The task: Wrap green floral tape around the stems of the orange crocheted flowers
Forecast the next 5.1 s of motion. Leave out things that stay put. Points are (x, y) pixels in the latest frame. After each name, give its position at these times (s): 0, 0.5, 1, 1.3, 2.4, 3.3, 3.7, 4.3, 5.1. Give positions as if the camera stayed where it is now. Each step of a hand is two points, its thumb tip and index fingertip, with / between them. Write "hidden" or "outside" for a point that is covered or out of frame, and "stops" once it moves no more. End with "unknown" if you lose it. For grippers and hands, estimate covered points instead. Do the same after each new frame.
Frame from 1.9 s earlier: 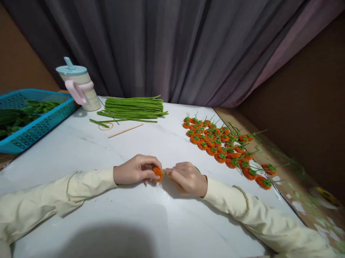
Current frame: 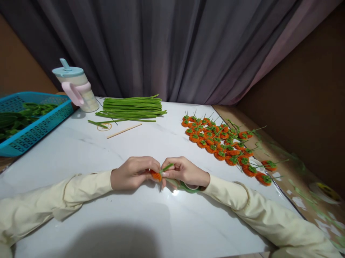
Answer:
orange flower with green stem: (158, 175) (156, 179) (155, 174) (154, 173) (155, 176) (156, 176) (156, 175) (154, 181) (156, 173)
left hand: (155, 172)/(160, 177) (156, 181)/(156, 175) (156, 176)/(155, 169) (156, 179)/(152, 170) (155, 184)/(154, 168) (158, 183)/(155, 167) (156, 183)/(158, 169) (153, 178)/(158, 184) (160, 180)/(157, 177)
right hand: (162, 174)/(163, 174) (162, 180)/(163, 179) (163, 176)/(163, 172) (162, 174)/(161, 174) (165, 176)/(160, 178) (166, 177)/(160, 177) (168, 182)/(162, 181) (161, 181)/(160, 182) (167, 182)/(161, 179)

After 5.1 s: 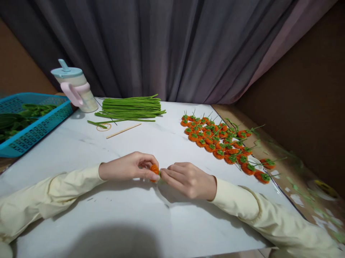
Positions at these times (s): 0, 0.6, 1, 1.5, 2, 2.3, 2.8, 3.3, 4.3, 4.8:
orange flower with green stem: (156, 172) (154, 182) (155, 170) (155, 164) (154, 162) (154, 167) (152, 150) (154, 165) stops
left hand: (160, 178)/(157, 175) (156, 189)/(156, 185) (161, 168)/(158, 174) (158, 165)/(155, 169) (157, 164)/(152, 165) (158, 169)/(155, 168) (155, 151)/(153, 152) (154, 172)/(160, 165) (153, 166)/(156, 159) (152, 168)/(159, 161)
right hand: (167, 181)/(161, 178) (161, 183)/(158, 184) (169, 175)/(161, 171) (158, 169)/(161, 161) (159, 163)/(161, 160) (160, 169)/(161, 163) (165, 164)/(165, 166) (161, 171)/(160, 173) (161, 162)/(158, 161) (159, 163)/(161, 159)

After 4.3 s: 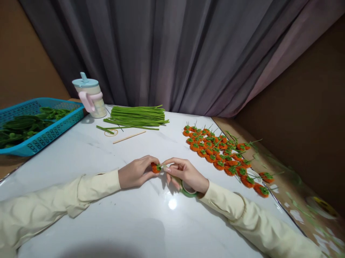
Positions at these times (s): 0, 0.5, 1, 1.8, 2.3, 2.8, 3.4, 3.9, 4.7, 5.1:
left hand: (157, 173)/(160, 166) (155, 174)/(163, 168) (157, 176)/(164, 173) (158, 176)/(164, 173) (158, 176)/(165, 171) (158, 176)/(164, 173) (161, 172)/(162, 172) (161, 173)/(162, 171) (158, 175)/(165, 173) (158, 175)/(165, 171)

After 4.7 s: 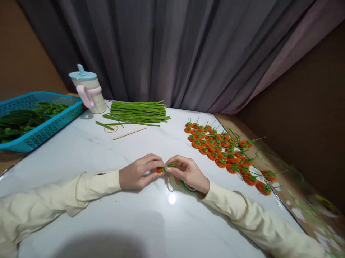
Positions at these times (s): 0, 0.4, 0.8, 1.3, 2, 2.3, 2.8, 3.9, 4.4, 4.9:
left hand: (159, 173)/(167, 170) (159, 173)/(167, 169) (159, 173)/(167, 169) (161, 169)/(165, 170) (158, 170)/(167, 166) (158, 171)/(166, 169) (158, 170)/(167, 168) (164, 166)/(163, 167) stops

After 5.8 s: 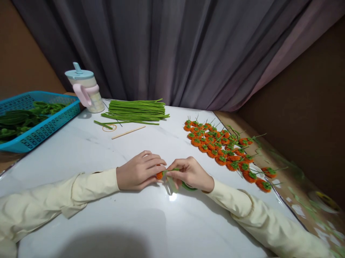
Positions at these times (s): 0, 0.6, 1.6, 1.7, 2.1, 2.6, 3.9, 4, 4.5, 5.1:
roll of green floral tape: (189, 186) hidden hidden (190, 187) (193, 187) (194, 187) hidden hidden (190, 172) (190, 174)
left hand: (160, 180)/(167, 173) (165, 180)/(160, 180) (166, 160)/(164, 172) (166, 166)/(167, 161) (163, 180)/(164, 180) (162, 184)/(163, 180) (163, 179)/(162, 178) (164, 180)/(161, 179) (168, 170)/(162, 180) (164, 183)/(164, 184)
right hand: (165, 174)/(168, 176) (163, 180)/(165, 184) (170, 173)/(166, 178) (167, 173)/(168, 180) (166, 179)/(166, 182) (167, 179)/(166, 181) (163, 178)/(166, 180) (164, 178)/(165, 181) (174, 183)/(163, 176) (164, 183)/(166, 186)

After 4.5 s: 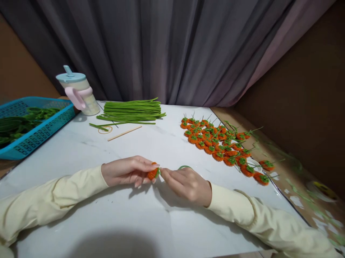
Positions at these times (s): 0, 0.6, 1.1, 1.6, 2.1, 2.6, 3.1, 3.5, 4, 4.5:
orange flower with green stem: (154, 173) (154, 176) (150, 186) (152, 182) (146, 183) stops
roll of green floral tape: (185, 170) (186, 171) (186, 172) (186, 171) (186, 170) (186, 169) (185, 175) (185, 180) (184, 187) hidden
left hand: (162, 168)/(158, 179) (159, 182)/(160, 183) (160, 182)/(156, 186) (159, 180)/(156, 181) (156, 182)/(149, 188) (158, 185)/(152, 190) (155, 187)/(154, 189) (155, 184)/(154, 187) stops
right hand: (169, 181)/(158, 175) (159, 182)/(161, 185) (167, 184)/(159, 182) (163, 178)/(161, 184) (157, 180)/(154, 180) (154, 188)/(156, 176) (155, 191)/(158, 185) (155, 186)/(159, 185) (158, 187)/(158, 184) (157, 187)/(157, 187)

